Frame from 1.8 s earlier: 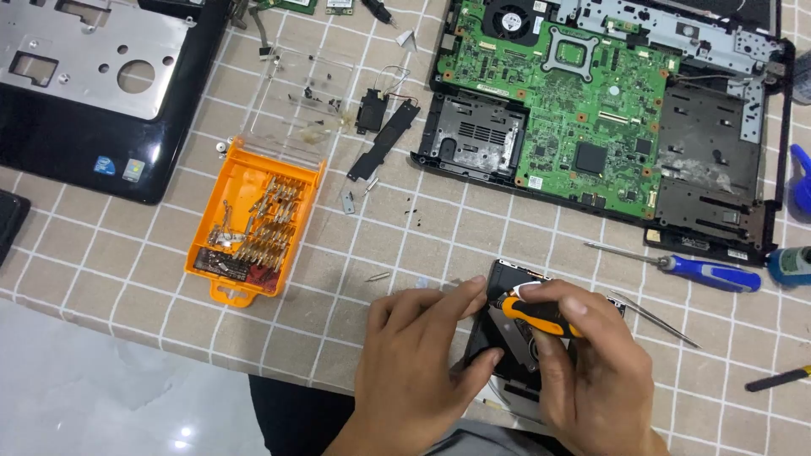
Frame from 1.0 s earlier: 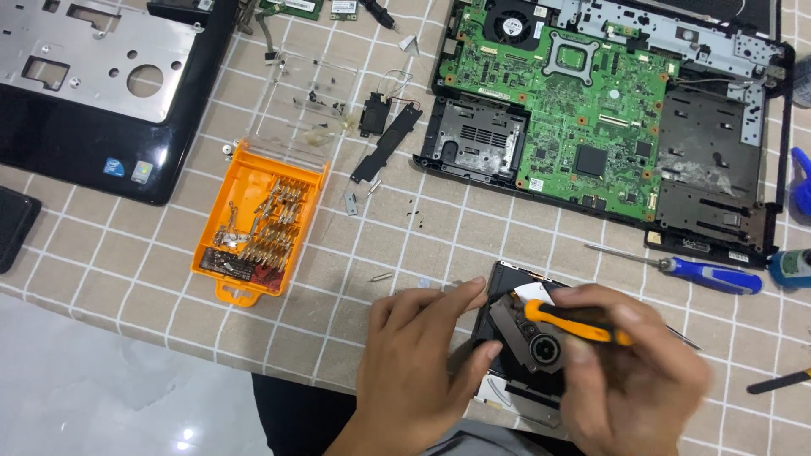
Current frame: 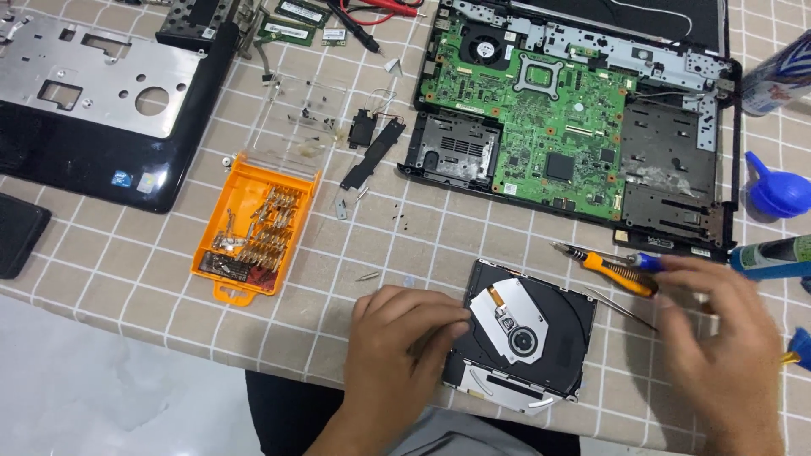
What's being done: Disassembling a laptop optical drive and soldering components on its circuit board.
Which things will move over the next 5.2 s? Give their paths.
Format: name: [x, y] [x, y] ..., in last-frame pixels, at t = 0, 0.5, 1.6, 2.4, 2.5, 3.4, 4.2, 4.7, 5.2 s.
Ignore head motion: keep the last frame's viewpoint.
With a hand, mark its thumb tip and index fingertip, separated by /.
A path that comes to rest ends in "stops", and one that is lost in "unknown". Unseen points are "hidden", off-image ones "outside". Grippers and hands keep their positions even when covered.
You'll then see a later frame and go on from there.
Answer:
blue and grey screwdriver: [649, 262] [645, 262] [605, 322] [600, 323] [601, 325] [622, 315] [584, 315] [578, 313] [566, 312]
left hand: [465, 324]/[467, 319] [446, 315]/[458, 301] [472, 307]/[480, 304] [466, 304]/[475, 305] [469, 302]/[478, 304] [478, 308]/[483, 290] [464, 319]/[466, 275] stops
right hand: [665, 302]/[662, 279] [667, 284]/[669, 251] [635, 332]/[619, 303] [629, 339]/[616, 302] [628, 341]/[616, 307] [667, 325]/[729, 301] [621, 338]/[668, 312] [612, 334]/[659, 317] [595, 337]/[641, 311]

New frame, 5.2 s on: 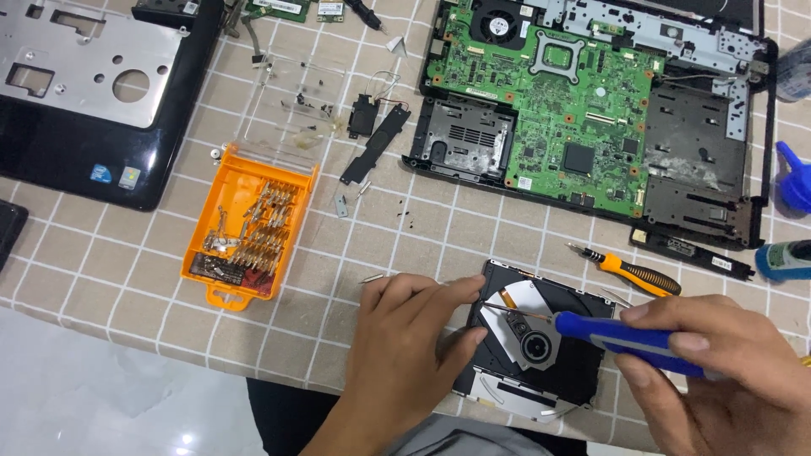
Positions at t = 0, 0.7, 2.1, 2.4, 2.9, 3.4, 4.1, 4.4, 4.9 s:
blue and grey screwdriver: [596, 331] [575, 334] [573, 333] [575, 332] [552, 328] [564, 325] [583, 340] [577, 353] [590, 362]
left hand: [478, 331]/[480, 284] [479, 332]/[476, 286] [480, 334]/[479, 291] [481, 334]/[479, 287] [483, 337]/[478, 288] [487, 343]/[482, 287] [487, 350]/[488, 294] [486, 356]/[485, 300] [488, 350]/[487, 293]
right hand: [625, 356]/[683, 334] [576, 365]/[636, 324] [556, 341]/[560, 308] [539, 331]/[669, 363] [550, 366]/[594, 333] [571, 339]/[626, 316] [570, 333]/[651, 336] [591, 348]/[657, 359] [593, 354]/[695, 375]

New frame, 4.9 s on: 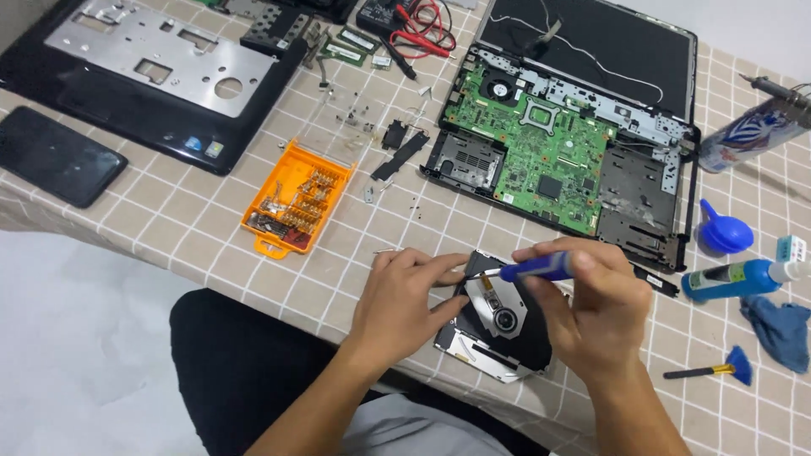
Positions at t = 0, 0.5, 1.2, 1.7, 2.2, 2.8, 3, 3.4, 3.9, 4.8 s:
blue and grey screwdriver: [527, 269] [504, 247] [508, 261] [604, 271] [555, 285] [548, 268] [548, 264] [528, 264] [513, 232] [505, 236]
left hand: [465, 301]/[469, 255] [464, 296]/[467, 249] [465, 301]/[466, 256] [460, 279]/[481, 239] [461, 300]/[482, 237] stops
right hand: [533, 279]/[576, 253] [496, 260]/[529, 225] [525, 257]/[537, 245] [617, 273]/[699, 265] [571, 295]/[629, 286] [556, 276]/[616, 276] [554, 273]/[614, 266] [524, 269]/[540, 246] [523, 255]/[545, 215] [500, 254]/[533, 218]

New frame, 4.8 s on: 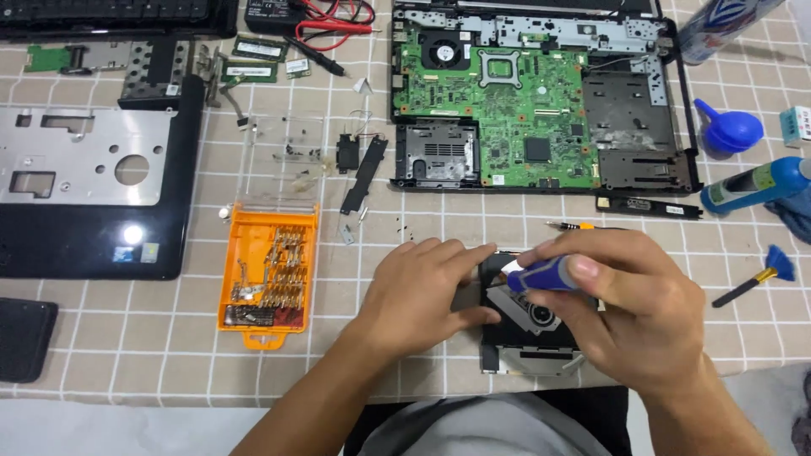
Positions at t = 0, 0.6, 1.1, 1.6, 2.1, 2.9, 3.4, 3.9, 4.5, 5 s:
blue and grey screwdriver: [537, 276] [523, 265] [531, 276] [533, 280] [539, 274] [545, 294] [543, 277] [547, 271] [536, 267] [528, 271]
left hand: [499, 322]/[495, 249] [502, 322]/[491, 249] [497, 298]/[498, 236] [531, 301]/[524, 284] [529, 283]/[533, 278] [500, 292]/[515, 258] [495, 264]/[484, 250] stops
right hand: [532, 287]/[574, 262] [534, 278]/[551, 253] [536, 285]/[563, 268] [523, 289]/[560, 284] [527, 260]/[551, 249] [549, 285]/[583, 279] [537, 286]/[579, 271] [545, 291]/[584, 261] [535, 286]/[565, 260] [524, 296]/[562, 266]

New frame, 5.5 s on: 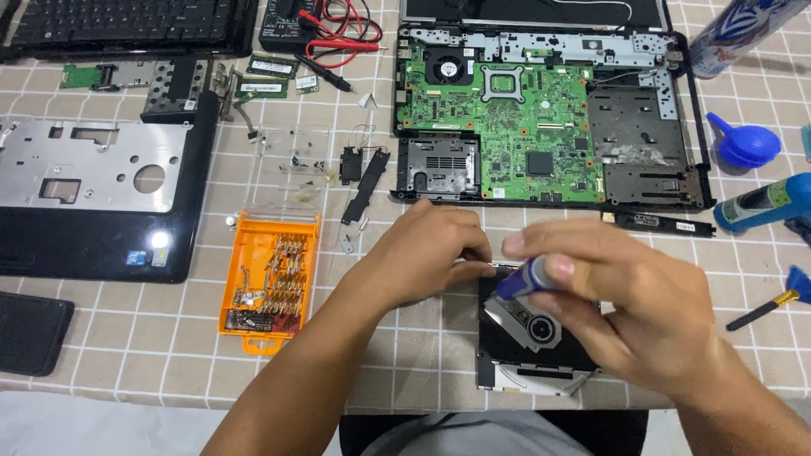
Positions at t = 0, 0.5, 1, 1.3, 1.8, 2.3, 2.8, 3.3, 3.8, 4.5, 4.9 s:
blue and grey screwdriver: [520, 281] [527, 284] [520, 286] [508, 301] [518, 284] [522, 295] [520, 288] [530, 287] [641, 298] [724, 305] [737, 307]
left hand: [494, 274]/[484, 264] [495, 274]/[483, 266] [495, 274]/[482, 266] [493, 278]/[484, 265] [494, 274]/[482, 266] [495, 275]/[483, 265] [495, 274]/[485, 265] [495, 272]/[485, 267] [490, 273]/[487, 266] [497, 279]/[511, 260] [503, 342]/[512, 247]
right hand: [540, 294]/[552, 270] [535, 308]/[572, 277] [529, 307]/[561, 279] [526, 316]/[536, 296] [529, 298]/[556, 276] [531, 313]/[556, 297] [530, 307]/[559, 290] [517, 305]/[564, 285] unknown

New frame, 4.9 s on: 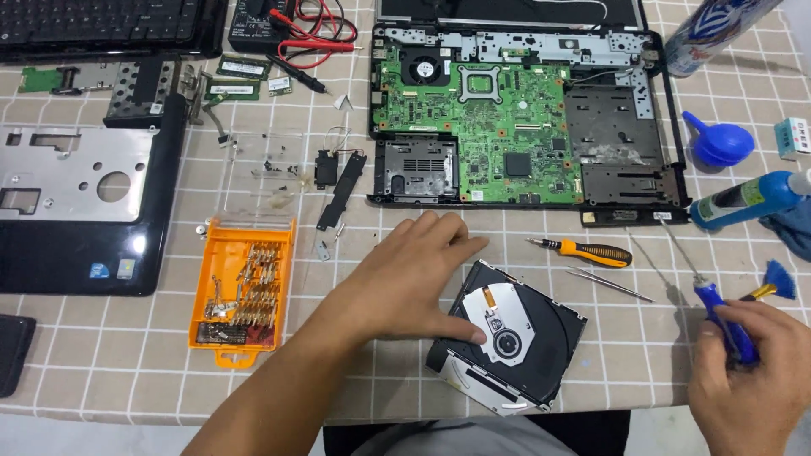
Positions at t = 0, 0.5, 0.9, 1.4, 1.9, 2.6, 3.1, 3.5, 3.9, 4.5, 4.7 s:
blue and grey screwdriver: [712, 301] [697, 313] [656, 345] [612, 323] [608, 277] [576, 263] [550, 271] [531, 251] [541, 265] [561, 289] [556, 300]
black and silver laptop optical drive: [506, 338] [509, 324] [514, 310] [514, 310] [519, 316] [515, 312] [517, 315] [518, 316] [534, 317] [531, 330] [520, 328]
left hand: [481, 344]/[489, 248] [489, 328]/[501, 265] [480, 239]/[508, 238] [488, 247]/[502, 241] [471, 269]/[495, 253] [473, 267]/[492, 255] [475, 266]/[494, 254] [475, 268]/[497, 255] [491, 254]/[516, 249] [468, 299]/[467, 257] [480, 325]/[467, 290]
right hand: [713, 320]/[723, 308] [695, 336]/[724, 328] [700, 355]/[708, 342] [646, 331]/[694, 329] [616, 283]/[698, 266] [576, 274]/[646, 250] [556, 295]/[602, 254] [541, 269]/[561, 224] [550, 295]/[573, 247] [577, 313]/[613, 275] [565, 323]/[623, 304]

